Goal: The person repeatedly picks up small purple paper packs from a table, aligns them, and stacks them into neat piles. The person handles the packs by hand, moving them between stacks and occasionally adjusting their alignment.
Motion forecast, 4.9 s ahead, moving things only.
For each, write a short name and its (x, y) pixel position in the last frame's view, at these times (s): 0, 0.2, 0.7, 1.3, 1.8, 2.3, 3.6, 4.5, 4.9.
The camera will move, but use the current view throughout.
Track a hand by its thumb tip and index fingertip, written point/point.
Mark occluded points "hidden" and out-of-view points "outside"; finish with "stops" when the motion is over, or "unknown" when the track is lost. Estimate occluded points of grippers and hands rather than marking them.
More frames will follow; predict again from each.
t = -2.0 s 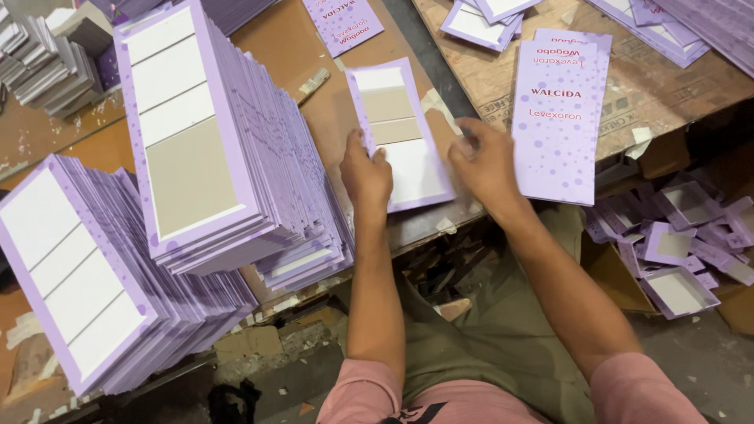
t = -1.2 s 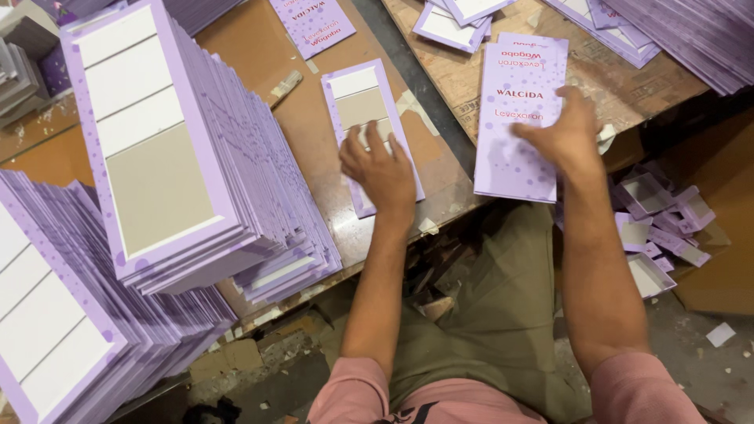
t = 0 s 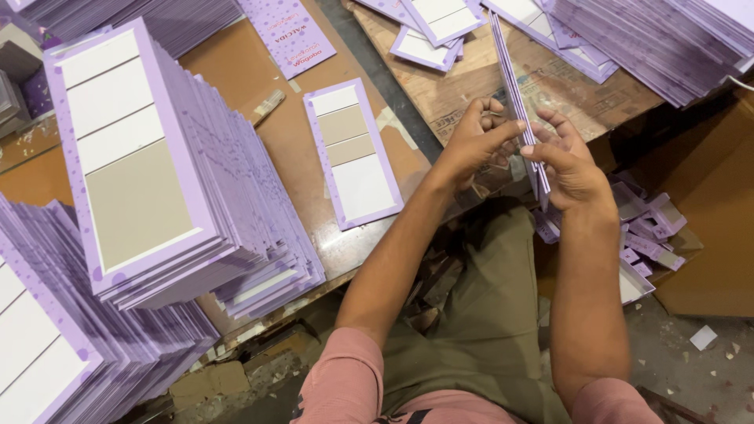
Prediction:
thin bunch of purple cards: (518, 106) (524, 104) (529, 111) (540, 110) (527, 105) (504, 107) (494, 120) (498, 121) (497, 126)
purple card with white and grey panels: hidden hidden hidden (472, 131) (338, 147) (336, 144) hidden hidden hidden
left hand: (522, 125)/(504, 110) (530, 122)/(510, 106) (527, 118)/(511, 104) (454, 147)/(454, 121) (321, 171)/(301, 156) (484, 149)/(480, 151) (490, 110)/(470, 86) (497, 96)/(484, 84) (496, 102)/(491, 102)
right hand: (527, 153)/(538, 111) (536, 151)/(541, 113) (542, 150)/(545, 110) (571, 145)/(551, 113) (546, 142)/(535, 110) (541, 150)/(532, 116) (507, 126)/(495, 102) (506, 131)/(496, 102) (503, 136)/(497, 109)

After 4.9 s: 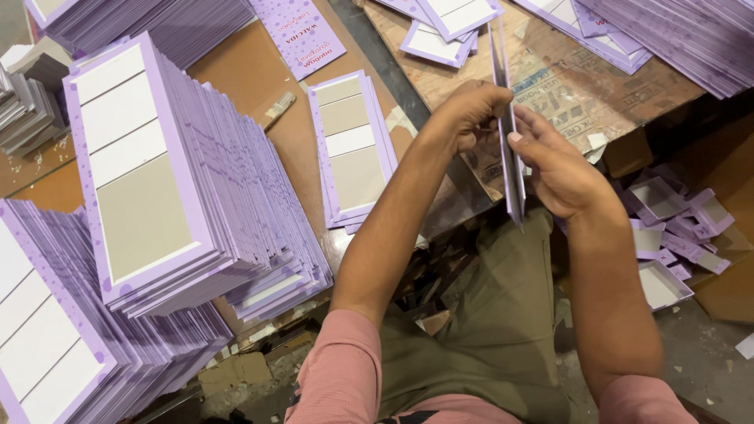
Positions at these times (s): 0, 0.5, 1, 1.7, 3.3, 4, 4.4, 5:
thin bunch of purple cards: (508, 127) (547, 128) (434, 138) (354, 146) (86, 301) outside outside outside
purple card with white and grey panels: hidden (475, 147) (354, 154) hidden hidden hidden hidden hidden
left hand: (508, 101)/(503, 101) (468, 135)/(459, 116) (336, 158)/(314, 142) (343, 132)/(329, 148) outside outside unknown
right hand: (513, 138)/(509, 109) (575, 143)/(555, 124) (475, 152)/(461, 132) (376, 160)/(401, 131) (382, 149)/(363, 123) (397, 161)/(386, 149) (214, 312)/(165, 216) outside/(130, 402)

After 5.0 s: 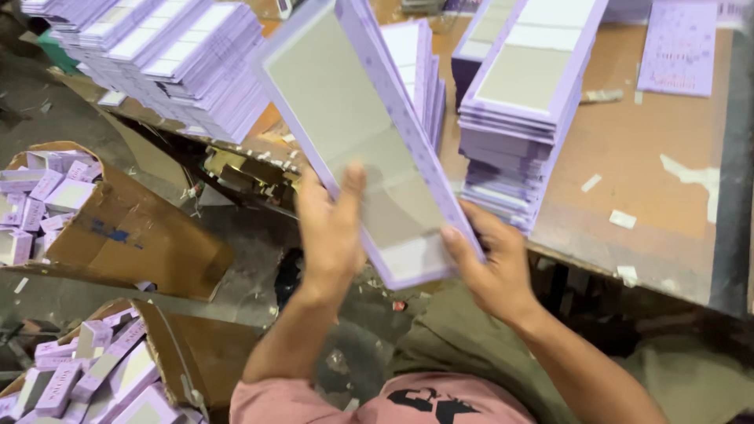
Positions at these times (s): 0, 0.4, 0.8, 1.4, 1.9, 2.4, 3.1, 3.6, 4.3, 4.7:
thin bunch of purple cards: (363, 144) (373, 64) (386, 80) (431, 91) stops
left hand: (357, 163)/(342, 144) (361, 28)/(356, 30) (368, 65)/(355, 61) (727, 338)/(747, 326) outside outside outside outside outside outside
right hand: (446, 229)/(447, 195) (438, 275)/(437, 238) (486, 297)/(487, 266) outside outside outside outside outside outside outside

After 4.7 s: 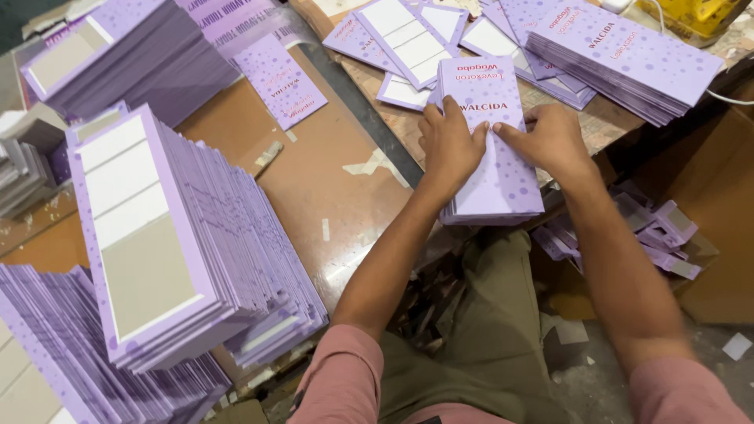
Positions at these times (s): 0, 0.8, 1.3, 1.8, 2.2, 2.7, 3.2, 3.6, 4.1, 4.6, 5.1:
thick stack of purple Walcida cards: (487, 141) (490, 144) (475, 161) (478, 147) stops
bundle of purple Walcida cards: hidden hidden hidden (373, 138) (415, 151) (395, 185) (388, 213) (378, 214) (362, 211) (362, 204) (392, 216)
left hand: (487, 125)/(446, 96) (481, 120)/(445, 96) (455, 124)/(447, 125) (395, 166)/(351, 159) (425, 237)/(390, 197) (414, 215)/(345, 170) (385, 207)/(365, 193) (373, 212)/(374, 214) (340, 202)/(360, 213) (337, 200)/(353, 210) (334, 215)/(330, 212)
right hand: (496, 128)/(520, 125) (495, 121)/(517, 123) (473, 130)/(506, 117) (422, 213)/(444, 90) (411, 217)/(404, 141) (415, 176)/(388, 161) (390, 186)/(383, 189) (370, 189)/(368, 185) (348, 189)/(353, 165) (353, 181)/(365, 155) (383, 200)/(397, 161)

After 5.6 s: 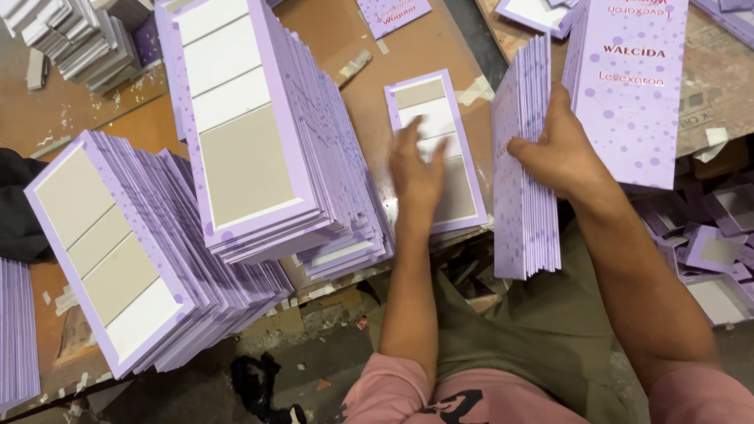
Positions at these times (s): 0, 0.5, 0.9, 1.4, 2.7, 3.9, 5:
purple card with white and grey panels: hidden hidden (499, 161) (439, 161) (431, 148) (431, 148) hidden
purple card with white and grey panels: hidden hidden hidden hidden hidden (485, 161) (430, 154)
left hand: (445, 148)/(422, 119) (511, 169)/(487, 132) (497, 159)/(477, 132) (417, 160)/(405, 135) (500, 156)/(479, 137) (493, 176)/(477, 159) (525, 140)/(500, 115)
right hand: (512, 139)/(547, 86) (496, 127)/(529, 76) (500, 123)/(532, 74) (502, 134)/(532, 77) (513, 115)/(534, 75) (509, 110)/(531, 69) (517, 109)/(544, 67)

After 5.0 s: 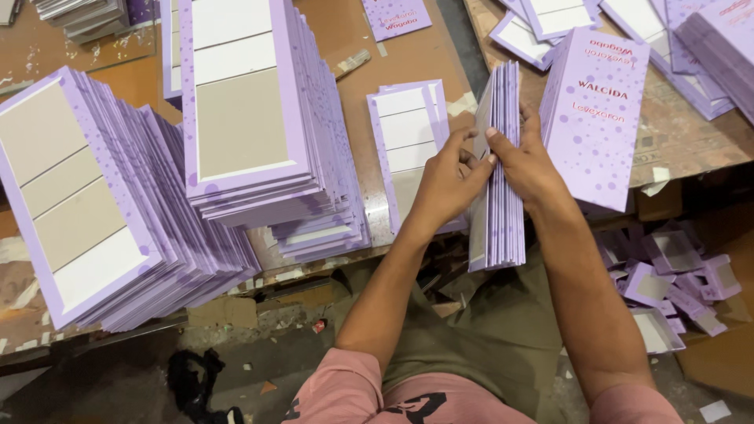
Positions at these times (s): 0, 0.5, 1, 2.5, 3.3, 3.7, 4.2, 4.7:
purple card with white and grey panels: hidden (457, 172) (418, 140) (403, 139) hidden hidden hidden hidden
purple card with white and grey panels: hidden hidden hidden (505, 76) (421, 147) (415, 151) stops
left hand: (494, 156)/(475, 132) (448, 158)/(449, 151) (457, 136)/(457, 133) (454, 136)/(453, 107) (402, 160)/(393, 140) (429, 157)/(407, 140) (496, 172)/(473, 143) (464, 163)/(455, 149)

